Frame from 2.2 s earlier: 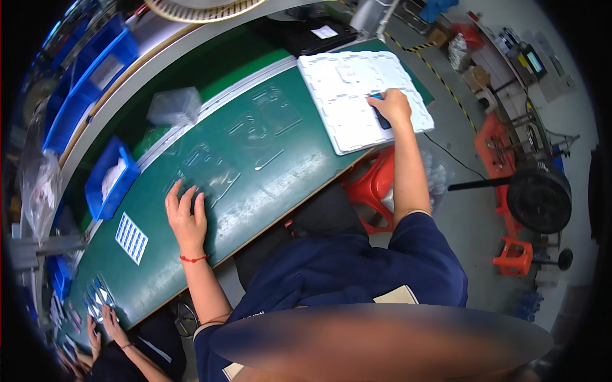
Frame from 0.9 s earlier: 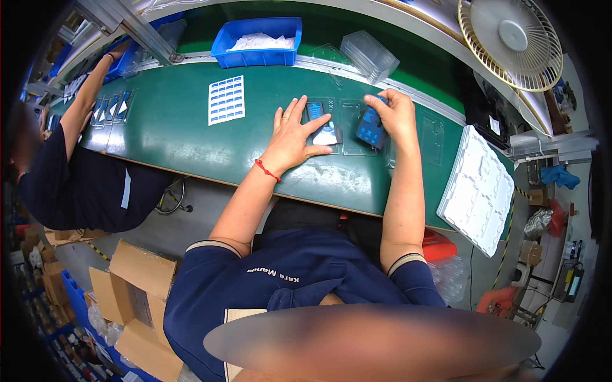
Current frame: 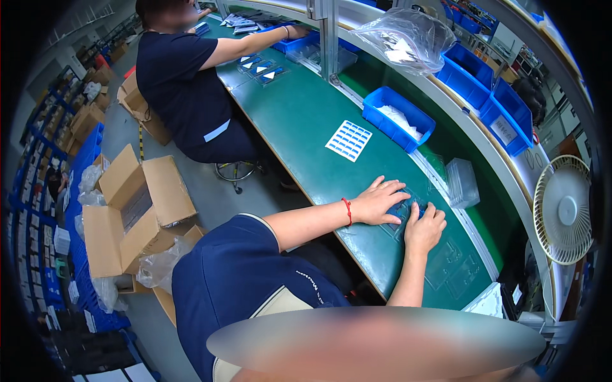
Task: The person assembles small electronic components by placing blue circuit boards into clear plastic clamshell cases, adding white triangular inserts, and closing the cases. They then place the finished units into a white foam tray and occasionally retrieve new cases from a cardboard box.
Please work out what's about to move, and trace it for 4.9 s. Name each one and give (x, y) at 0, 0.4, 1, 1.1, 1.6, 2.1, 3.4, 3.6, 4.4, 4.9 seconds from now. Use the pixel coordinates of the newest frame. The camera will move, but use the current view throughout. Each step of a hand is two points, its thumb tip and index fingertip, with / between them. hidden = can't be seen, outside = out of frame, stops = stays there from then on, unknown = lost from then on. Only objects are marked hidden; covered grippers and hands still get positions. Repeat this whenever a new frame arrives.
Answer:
blue circuit board: (398, 212) (365, 169) (365, 169) (365, 169) (365, 169) (365, 169) (365, 169) (362, 170) (327, 122) (328, 121)
blue circuit board: (421, 212) (414, 214) (385, 188) (385, 188) (385, 188) (385, 188) (385, 188) (385, 194) (364, 160) (350, 139)
clear plastic case: (396, 216) (396, 216) (396, 216) (396, 216) (396, 216) (396, 216) (396, 216) (359, 169) (326, 122) (328, 121)
clear plastic case: (419, 229) (419, 229) (419, 229) (419, 229) (419, 229) (419, 229) (419, 229) (391, 195) (366, 159) (350, 139)
white triangular insert: hidden hidden hidden hidden (413, 119) (360, 172) (362, 169) (361, 170) (325, 122) (329, 122)
white triangular insert: hidden hidden hidden hidden hidden hidden (394, 194) (391, 200) (365, 161) (350, 139)
white foam tray: (488, 302) (488, 302) (488, 302) (488, 302) (488, 302) (488, 302) (488, 302) (488, 302) (488, 302) (498, 348)
left hand: (397, 224)/(408, 196) (374, 178)/(367, 145) (399, 109)/(400, 99) (409, 123)/(410, 115) (412, 114)/(412, 112) (358, 168)/(357, 163) (377, 200)/(385, 195) (389, 214)/(394, 182) (363, 158)/(372, 131) (413, 196)/(427, 183)
right hand: (415, 206)/(430, 206) (394, 213)/(422, 198) (343, 197)/(373, 171) (344, 197)/(378, 168) (369, 191)/(390, 182) (371, 190)/(391, 182) (412, 182)/(423, 182) (416, 184)/(426, 182) (446, 315)/(466, 315) (449, 339)/(453, 346)

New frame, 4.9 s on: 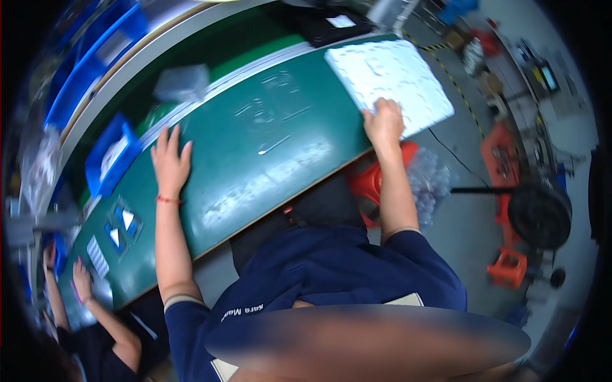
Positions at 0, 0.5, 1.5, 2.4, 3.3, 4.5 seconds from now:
white foam tray: (390, 84) (472, 130) (424, 181) stops
clear plastic case: hidden hidden hidden (165, 114) (148, 171) (154, 177)
clear plastic case: hidden hidden hidden (166, 116) (148, 173) (154, 178)
left hand: (187, 144)/(176, 126) (181, 142)/(170, 127) (214, 158)/(208, 164) (171, 142)/(167, 135) (147, 187)/(149, 182) (142, 185)/(143, 168)
right hand: (366, 111)/(377, 108) (471, 175)/(478, 158) (205, 89)/(205, 66) (180, 136)/(177, 97) (163, 201)/(164, 158) (162, 191)/(157, 164)

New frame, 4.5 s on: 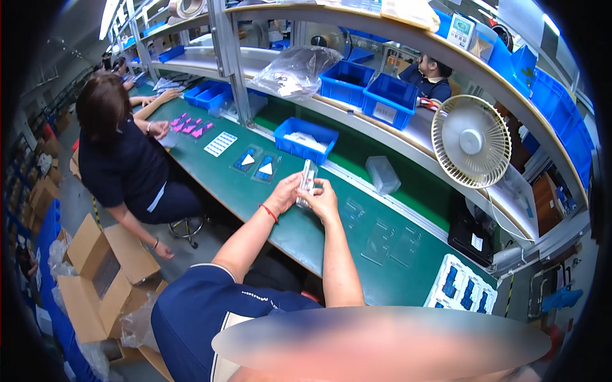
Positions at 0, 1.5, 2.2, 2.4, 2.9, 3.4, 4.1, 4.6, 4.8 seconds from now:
clear plastic case: (308, 183) (328, 204) (335, 208) (335, 208) (335, 208) (335, 208) (335, 208) (348, 215) (343, 214)
clear plastic case: (306, 183) (308, 201) (314, 201) (312, 202) (311, 202) (311, 202) (311, 202) (330, 195) (327, 191)
clear plastic case: hidden hidden hidden hidden (424, 201) (417, 207) (445, 212) (425, 267) (421, 269)
left hand: (299, 175)/(309, 171) (307, 193)/(304, 183) (316, 210)/(318, 198) (314, 207)/(316, 200) (307, 201)/(309, 199) (305, 199)/(306, 197) (307, 202)/(308, 196) (335, 234)/(341, 217) (328, 231)/(337, 214)
right hand: (299, 193)/(315, 182) (324, 211)/(350, 204) (389, 190)/(406, 180) (391, 190)/(409, 177) (415, 217)/(439, 213) (423, 215)/(431, 217) (447, 223)/(447, 223) (392, 268)/(417, 252) (372, 274)/(402, 252)

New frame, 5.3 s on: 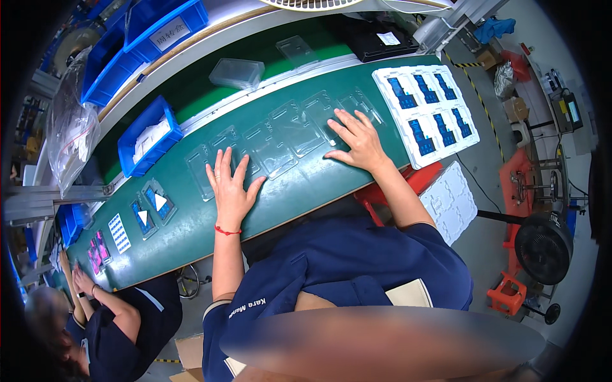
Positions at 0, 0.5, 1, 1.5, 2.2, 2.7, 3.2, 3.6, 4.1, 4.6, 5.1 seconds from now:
clear plastic case: (361, 109) (349, 106) (354, 111) stops
blue circuit board: (462, 123) (462, 123) (458, 116) (442, 112) (410, 123) (433, 125) (437, 82) (417, 82) (419, 84) (398, 90) (320, 124)
left hand: (263, 179)/(247, 157) (270, 177)/(250, 151) (250, 171)/(242, 158) (245, 171)/(241, 165) (242, 171)/(240, 167) (240, 171)/(240, 168) (233, 170)/(232, 167) (236, 170)/(235, 168) (239, 170)/(237, 170) (242, 170)/(241, 170) (303, 180)/(294, 148)
right hand: (327, 155)/(330, 122) (336, 130)/(350, 106) (447, 107)/(460, 112) (434, 105)/(449, 116) (391, 123)/(418, 124) (417, 96)/(436, 107) (425, 75)/(445, 77) (402, 76)/(424, 79) (403, 74)/(425, 75) (379, 81)/(402, 77) (297, 108)/(301, 99)

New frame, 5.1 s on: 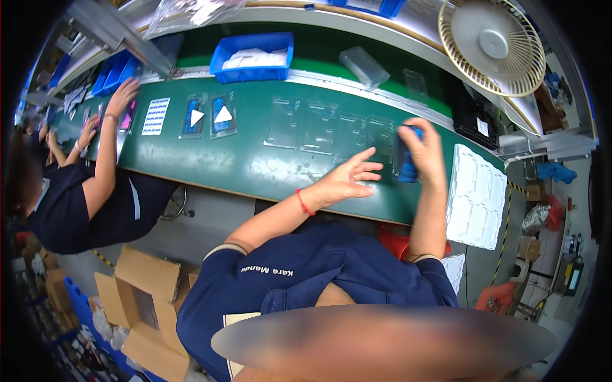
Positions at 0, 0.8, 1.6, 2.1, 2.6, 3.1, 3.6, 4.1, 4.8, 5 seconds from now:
blue circuit board: (409, 155) (294, 116) (276, 123) stops
blue circuit board: hidden (265, 158) (323, 124) (316, 121) stops
blue circuit board: hidden (251, 153) (289, 150) (321, 149) (349, 148) (331, 147) stops
blue circuit board: hidden (243, 153) (270, 146) (300, 147) (330, 147) (376, 144) (360, 142) stops
blue circuit board: hidden (239, 154) (262, 149) (284, 145) (305, 143) (329, 146) (409, 152) (387, 159) stops
blue circuit board: hidden (233, 156) (253, 150) (272, 146) (292, 143) (316, 142) (330, 146) (377, 151) (416, 155) (409, 153)
left hand: (371, 186)/(377, 157) (266, 168)/(269, 144) (285, 160)/(294, 145) (308, 159)/(310, 146) (325, 159)/(321, 135) (338, 161)/(338, 139) (345, 160)/(335, 135) (376, 176)/(373, 143) (330, 151)/(322, 122) (304, 130)/(299, 104)
right hand: (400, 130)/(405, 125) (292, 108)/(296, 92) (312, 111)/(314, 93) (323, 140)/(321, 124) (346, 137)/(352, 117) (374, 135)/(388, 123) (413, 146)/(420, 134) (376, 158)/(379, 157) (410, 160)/(425, 153) (403, 159)/(423, 151)

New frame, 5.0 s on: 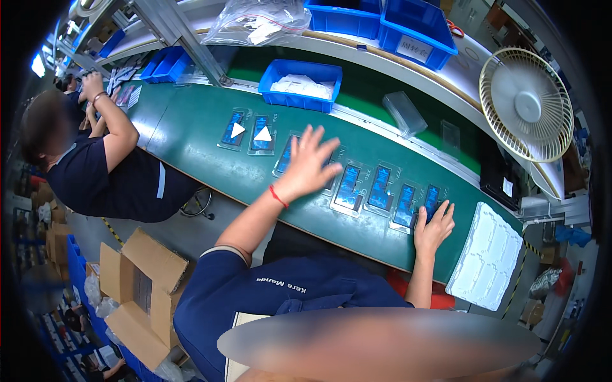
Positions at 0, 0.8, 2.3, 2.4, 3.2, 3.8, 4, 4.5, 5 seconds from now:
white triangular insert: hidden (304, 79) (299, 168) (299, 168) (294, 162) stops
white triangular insert: hidden (304, 79) (299, 168) (299, 168) (325, 178) (322, 176) (322, 176) (322, 176) hidden
white triangular insert: hidden (304, 79) (300, 168) (301, 168) (327, 178) (351, 188) stops
white triangular insert: hidden (304, 79) (302, 167) (303, 167) (344, 171) (378, 184) (378, 192) (377, 193) hidden
white triangular insert: hidden hidden hidden hidden hidden hidden hidden (314, 85) (373, 182)
left hand: (335, 166)/(335, 140) (301, 76)/(300, 76) (298, 173)/(296, 148) (299, 174)/(299, 152) (320, 179)/(325, 164) (339, 147)/(342, 133) (317, 89)/(312, 79) (315, 84)/(311, 81) (373, 182)/(375, 172)
right hand: (424, 208)/(444, 203) (424, 208)/(433, 208) (310, 166)/(308, 157) (312, 166)/(311, 157) (347, 175)/(348, 167) (383, 185)/(384, 179) (383, 191)/(385, 186) (381, 191)/(385, 186) (384, 181)/(381, 176)

